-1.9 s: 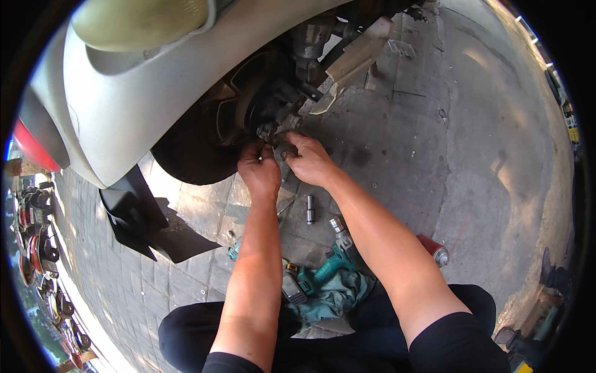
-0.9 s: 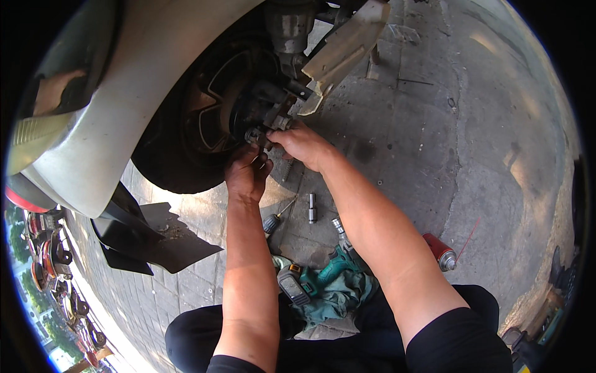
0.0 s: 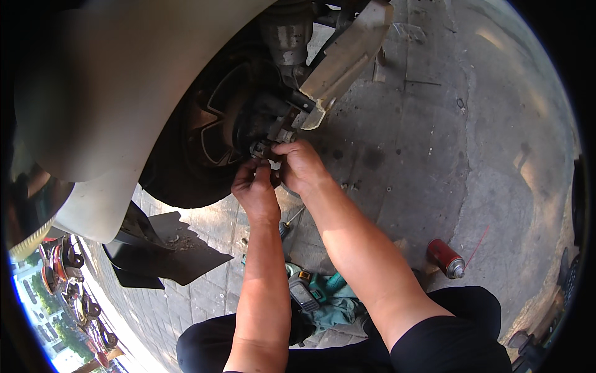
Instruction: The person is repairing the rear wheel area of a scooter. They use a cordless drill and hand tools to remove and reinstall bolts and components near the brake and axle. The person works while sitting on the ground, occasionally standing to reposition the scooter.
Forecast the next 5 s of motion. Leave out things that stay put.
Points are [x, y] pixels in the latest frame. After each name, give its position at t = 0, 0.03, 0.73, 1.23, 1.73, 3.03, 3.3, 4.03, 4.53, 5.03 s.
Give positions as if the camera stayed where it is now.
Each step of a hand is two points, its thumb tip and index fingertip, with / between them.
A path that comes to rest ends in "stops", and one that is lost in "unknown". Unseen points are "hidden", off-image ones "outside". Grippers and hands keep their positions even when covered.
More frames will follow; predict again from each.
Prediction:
left hand: [264, 161]/[263, 160] [264, 161]/[263, 161] [273, 164]/[268, 159] [272, 156]/[266, 153] [271, 156]/[267, 151] [262, 150]/[262, 134] [262, 149]/[264, 132] [262, 154]/[261, 134] stops
right hand: [272, 148]/[267, 140] [272, 148]/[267, 140] [398, 155]/[398, 154] [311, 163]/[306, 156] [287, 144]/[284, 144] [271, 138]/[273, 134] [269, 142]/[270, 133] [267, 152]/[266, 138] [262, 156]/[263, 139] [263, 154]/[262, 140]

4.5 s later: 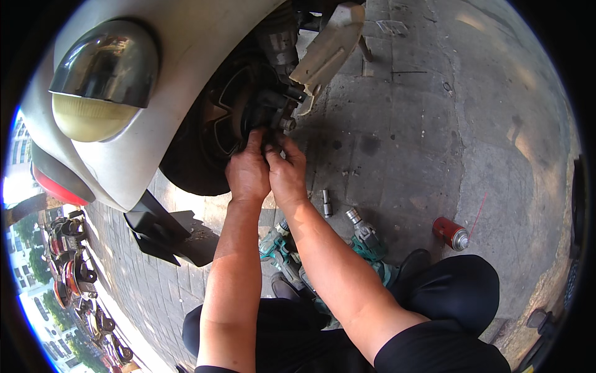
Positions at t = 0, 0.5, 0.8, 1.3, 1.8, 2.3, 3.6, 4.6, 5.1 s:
teal cordless impact wrench: [369, 248] [369, 248] [369, 248] [369, 248] [369, 248] [369, 248] [369, 248] [339, 252] [291, 247]
long metal socket: [327, 202] [327, 202] [327, 202] [327, 202] [327, 202] [327, 202] [327, 202] [333, 183] [337, 171]
left hand: [266, 148]/[262, 130] [266, 147]/[264, 129] [267, 146]/[263, 128] [270, 146]/[266, 131] [289, 144]/[278, 128] [290, 141]/[281, 130] [276, 171]/[260, 154] [346, 259]/[336, 231] [309, 237]/[306, 220]
right hand: [267, 147]/[267, 134] [268, 145]/[265, 133] [268, 144]/[265, 133] [270, 141]/[268, 133] [287, 132]/[282, 125] [293, 132]/[290, 123] [344, 152]/[343, 156] [343, 210]/[354, 197] [340, 149]/[340, 150]

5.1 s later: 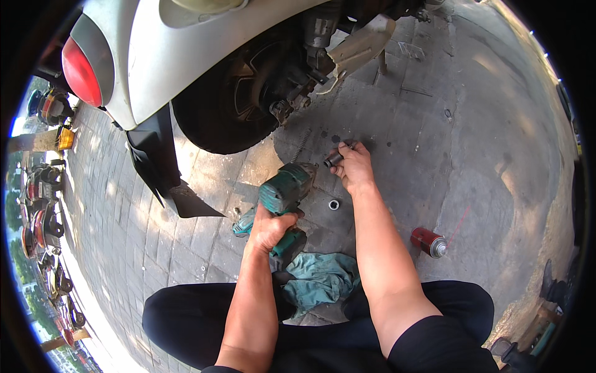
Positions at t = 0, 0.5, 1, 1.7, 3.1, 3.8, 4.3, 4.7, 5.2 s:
teal cordless impact wrench: [285, 210] [267, 215] [254, 202] [255, 200] [256, 198] [258, 198] [259, 199] [270, 215] [305, 251]
long metal socket: [335, 158] [298, 155] [264, 131] [261, 129] [260, 127] [261, 126] [261, 127] [275, 147] [325, 201]
short chrome socket: [333, 205] [333, 205] [333, 205] [333, 205] [270, 141] [266, 142] [272, 144] [332, 194] hidden
left hand: [295, 216]/[295, 199] [274, 211]/[280, 202] [247, 187]/[260, 184] [243, 181]/[262, 178] [248, 180]/[263, 178] [250, 178]/[261, 181] [249, 177]/[266, 176] [260, 200]/[277, 197] [309, 247]/[295, 261]
right hand: [340, 142]/[340, 143] [301, 139]/[300, 139] [257, 139]/[254, 138] [329, 155]/[328, 160] [275, 134]/[284, 107] [272, 133]/[282, 105] [278, 135]/[284, 113] [330, 190]/[333, 193] [325, 147]/[326, 153]

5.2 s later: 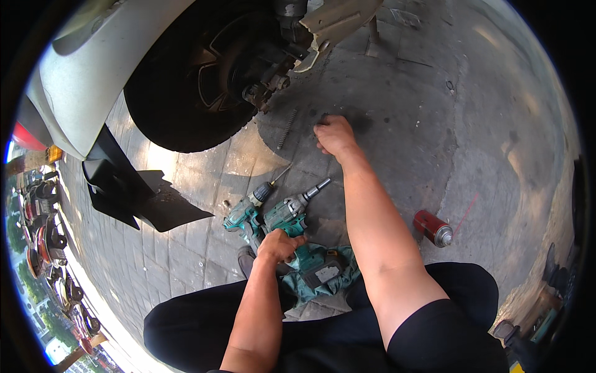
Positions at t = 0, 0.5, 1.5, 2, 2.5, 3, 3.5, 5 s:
thin coil spring: [288, 129] [288, 129] [260, 135] [264, 124] [265, 111] [266, 106] [264, 115] hidden
left hand: [305, 235]/[292, 251] [283, 147]/[275, 143] [252, 159]/[251, 157] [260, 148]/[259, 145] [264, 136]/[263, 123] [266, 137]/[266, 124] [274, 128]/[271, 120] [267, 117]/[260, 110]
right hand: [315, 126]/[317, 133] [307, 143]/[308, 151] [273, 92]/[271, 92] [273, 91]/[274, 90] [299, 55]/[295, 56] [296, 40]/[290, 45] [264, 100]/[270, 101] [268, 98]/[270, 103]

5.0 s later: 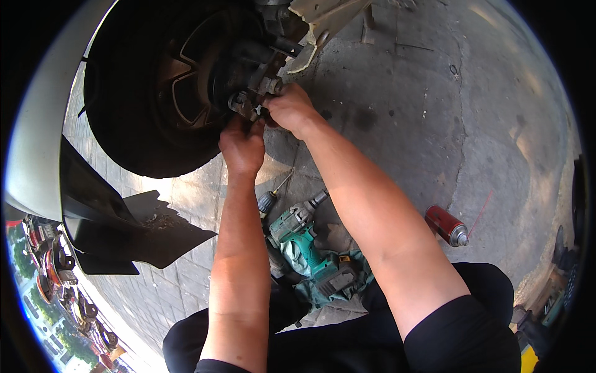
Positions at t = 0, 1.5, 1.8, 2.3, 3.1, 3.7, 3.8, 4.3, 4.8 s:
small metal adjuster nut: hidden [229, 216] [218, 214] [246, 128] [253, 128] [259, 128] [259, 127] [256, 121] [256, 121]
left hand: [261, 122]/[252, 114] [262, 197]/[260, 195] [234, 209]/[225, 210] [238, 124]/[237, 121] [240, 109]/[240, 104] [251, 116]/[249, 106] stops
right hand: [260, 100]/[262, 105] [349, 148]/[343, 141] [343, 147]/[345, 137] [273, 109]/[274, 114] [267, 114]/[258, 107] stops

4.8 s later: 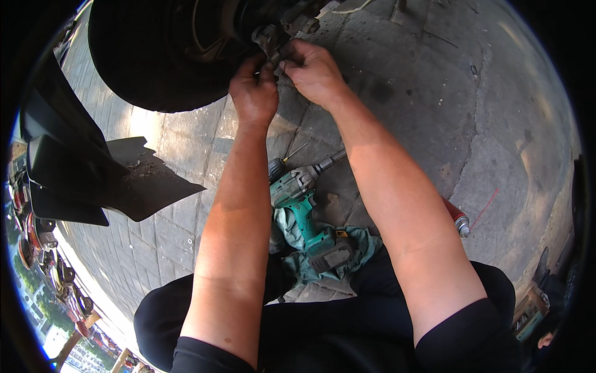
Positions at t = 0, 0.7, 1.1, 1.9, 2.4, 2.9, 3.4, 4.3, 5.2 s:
left hand: [268, 66]/[266, 57] [282, 67]/[271, 55] [277, 70]/[266, 60] [279, 71]/[268, 64] [275, 70]/[267, 63] [277, 71]/[268, 66] [274, 72]/[268, 65] [257, 82]/[252, 72] [260, 82]/[252, 73]
right hand: [279, 65]/[277, 56] [279, 51]/[276, 52] [287, 43]/[283, 46] [300, 40]/[293, 40] [299, 38]/[295, 40] [301, 37]/[295, 39] [299, 40]/[293, 41] [272, 51]/[265, 58] [269, 51]/[264, 59]

